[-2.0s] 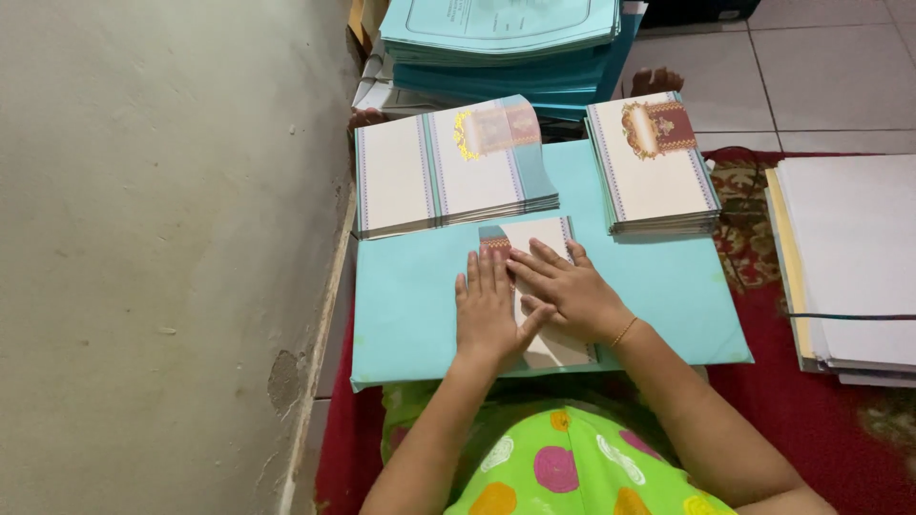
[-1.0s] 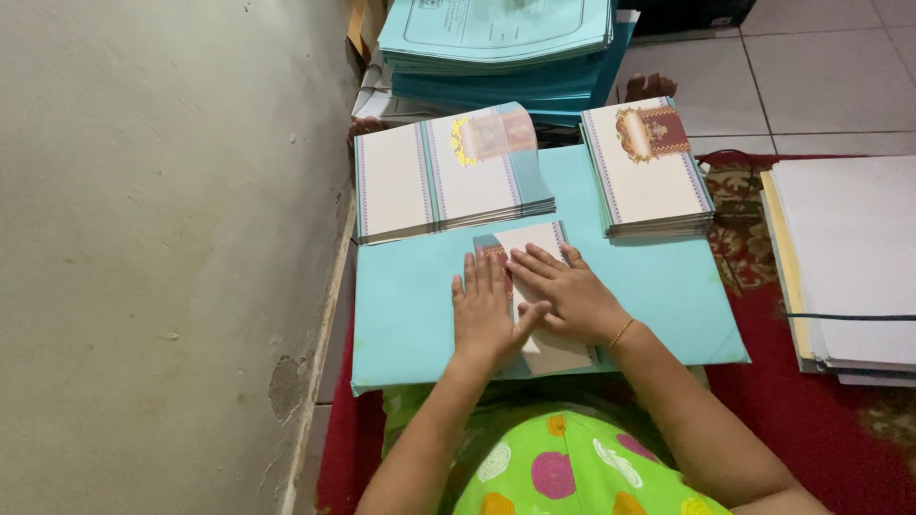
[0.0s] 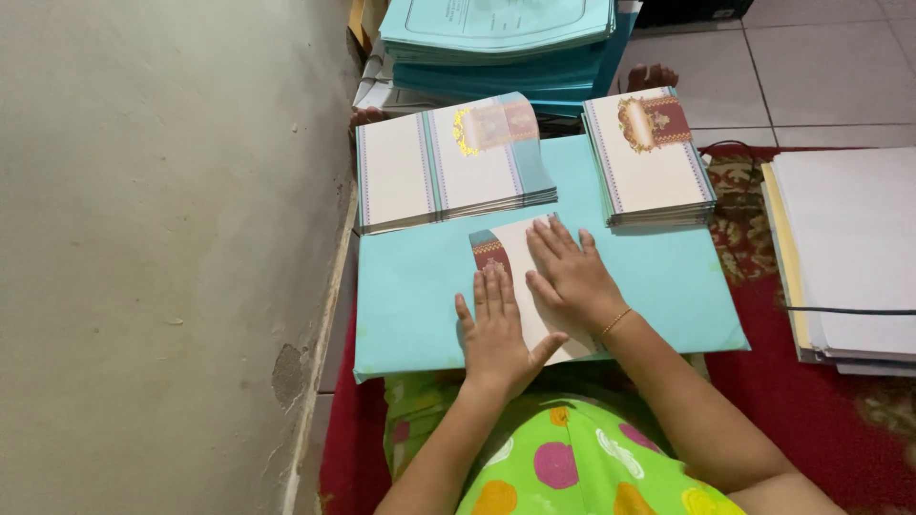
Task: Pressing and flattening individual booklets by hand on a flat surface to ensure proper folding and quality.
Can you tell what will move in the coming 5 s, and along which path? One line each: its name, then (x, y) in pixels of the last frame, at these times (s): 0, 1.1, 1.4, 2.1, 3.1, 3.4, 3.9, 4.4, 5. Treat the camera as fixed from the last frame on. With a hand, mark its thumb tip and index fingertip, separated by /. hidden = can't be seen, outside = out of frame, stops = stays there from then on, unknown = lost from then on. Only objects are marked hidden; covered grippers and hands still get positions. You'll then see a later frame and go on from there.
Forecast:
left hand: (569, 336)/(505, 274) (534, 317)/(503, 275) (534, 316)/(502, 275) (535, 316)/(503, 275) (534, 317)/(502, 274) (533, 317)/(503, 274) (577, 364)/(535, 318) (523, 278)/(491, 247) (538, 286)/(514, 249)
right hand: (526, 273)/(524, 235) (547, 314)/(561, 271) (530, 263)/(546, 225) (541, 301)/(555, 258) (526, 260)/(535, 225) (542, 305)/(549, 263) (537, 274)/(539, 246) (556, 273)/(561, 240) (549, 273)/(565, 238)

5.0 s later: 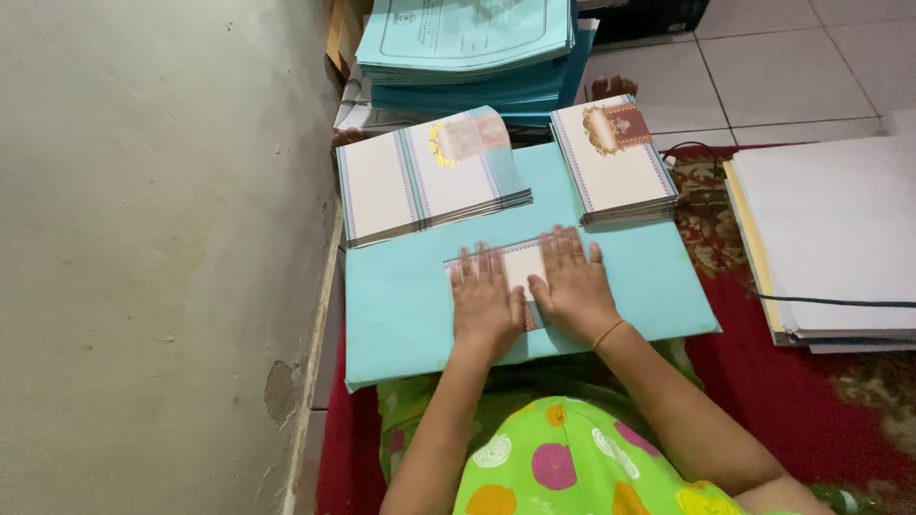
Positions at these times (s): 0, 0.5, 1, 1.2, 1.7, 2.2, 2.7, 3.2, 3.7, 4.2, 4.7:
folded cream booklet with maroon and gold ornament: (520, 288) (517, 286) (517, 286) (518, 287) (517, 287) (516, 287) (520, 285) (521, 288) (545, 371) (513, 297) (526, 297)
left hand: (520, 285)/(494, 251) (526, 292)/(514, 255) (512, 283)/(492, 250) (511, 282)/(477, 251) (521, 294)/(508, 258) (522, 297)/(508, 259) (504, 283)/(469, 254) (489, 309)/(448, 275) (477, 403)/(472, 377) (461, 271)/(432, 255) (508, 291)/(474, 261)
right hand: (529, 272)/(543, 238) (520, 284)/(518, 249) (527, 276)/(526, 243) (527, 272)/(541, 237) (520, 287)/(512, 255) (521, 292)/(513, 257) (540, 269)/(553, 236) (569, 283)/(579, 246) (623, 372)/(616, 347) (551, 248)/(559, 229) (542, 267)/(559, 238)

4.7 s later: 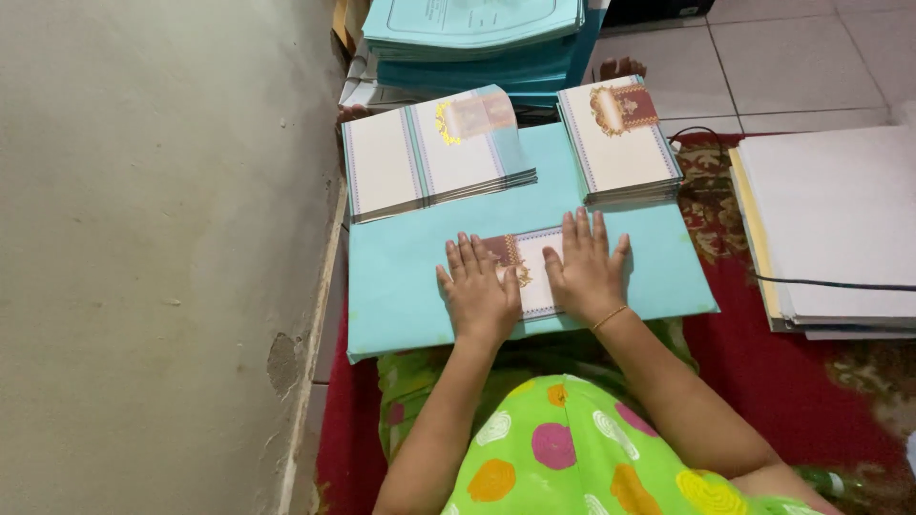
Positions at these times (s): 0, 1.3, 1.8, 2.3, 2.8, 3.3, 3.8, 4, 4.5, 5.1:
left hand: (512, 270)/(479, 239) (541, 278)/(494, 241) (541, 276)/(496, 241) (540, 279)/(498, 243) (508, 262)/(463, 227) (554, 289)/(511, 245) (556, 294)/(540, 256) (505, 268)/(458, 242) (528, 277)/(492, 239) (509, 278)/(477, 245)
right hand: (547, 247)/(565, 219) (509, 300)/(497, 254) (509, 304)/(502, 269) (542, 261)/(551, 224) (551, 253)/(558, 220) (549, 255)/(557, 223) (551, 254)/(557, 222) (551, 253)/(558, 221) (535, 260)/(548, 223) (539, 261)/(551, 227)

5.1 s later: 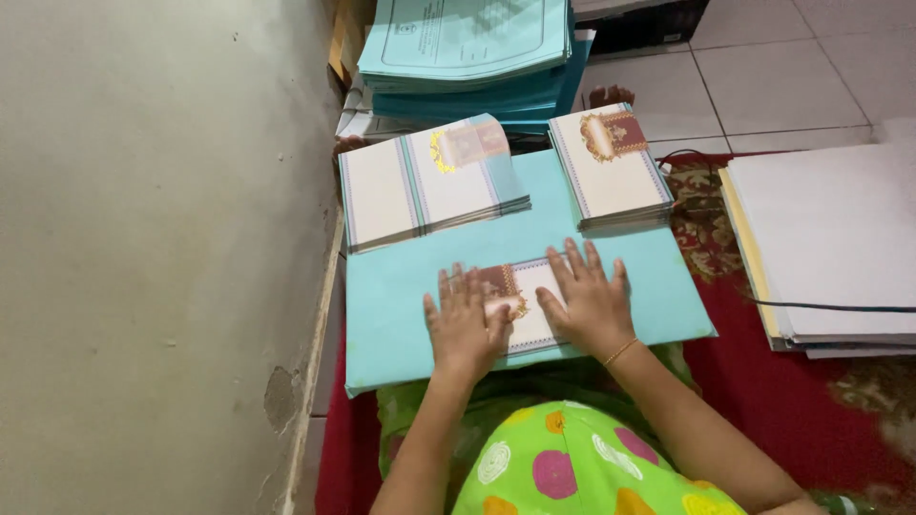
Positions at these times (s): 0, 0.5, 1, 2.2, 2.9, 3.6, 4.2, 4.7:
folded cream booklet with maroon and gold ornament: (521, 306) (510, 308) (529, 275) (611, 160) stops
unfolded cream booklet with teal stripes and maroon ornament: (431, 180) (431, 180) (431, 180) (431, 180) (426, 178) (448, 222) (489, 309) (488, 309)
left hand: (507, 305)/(474, 272) (511, 310)/(459, 269) (492, 309)/(434, 266) (604, 218)/(578, 179) (427, 229)/(414, 210) (447, 270)/(435, 260) (515, 313)/(470, 270) (511, 307)/(462, 271)
right hand: (537, 287)/(548, 252) (525, 308)/(529, 258) (566, 237)/(554, 240) (648, 155)/(665, 137) (479, 216)/(475, 189) (521, 251)/(516, 246) (555, 370)/(553, 309) (539, 369)/(548, 307)

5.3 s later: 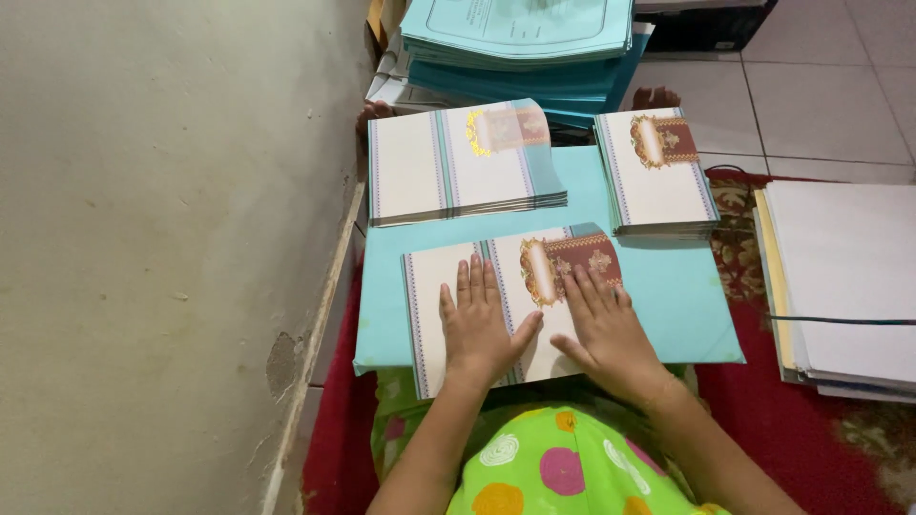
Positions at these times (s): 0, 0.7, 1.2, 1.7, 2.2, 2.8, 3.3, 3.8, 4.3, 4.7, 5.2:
left hand: (541, 310)/(491, 265) (542, 311)/(492, 265) (555, 364)/(549, 308) (525, 318)/(517, 264) (518, 278)/(490, 233) (514, 279)/(486, 239) (520, 281)/(494, 237) (548, 299)/(502, 258) (547, 304)/(506, 263) (555, 310)/(513, 265) (555, 310)/(513, 265)
right hand: (547, 340)/(564, 283) (558, 366)/(576, 306) (541, 277)/(563, 233) (542, 274)/(562, 232) (545, 273)/(566, 231) (547, 272)/(565, 231) (546, 272)/(564, 231) (555, 311)/(567, 257) (543, 282)/(559, 240) (557, 366)/(576, 310) (553, 333)/(576, 282)

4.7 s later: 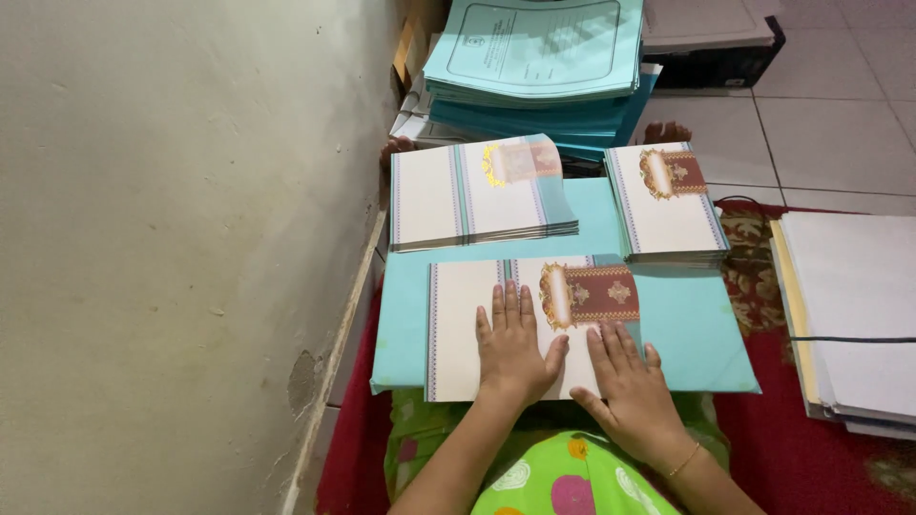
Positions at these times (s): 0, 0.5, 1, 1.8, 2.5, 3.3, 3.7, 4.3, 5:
left hand: (566, 334)/(526, 290) (566, 336)/(525, 291) (564, 334)/(526, 291) (571, 413)/(587, 366) (563, 359)/(552, 307) (523, 300)/(497, 263) (568, 387)/(564, 329) (582, 406)/(555, 333) (501, 423)/(461, 345)
right hand: (569, 391)/(588, 336) (565, 358)/(588, 309) (559, 304)/(584, 264) stops

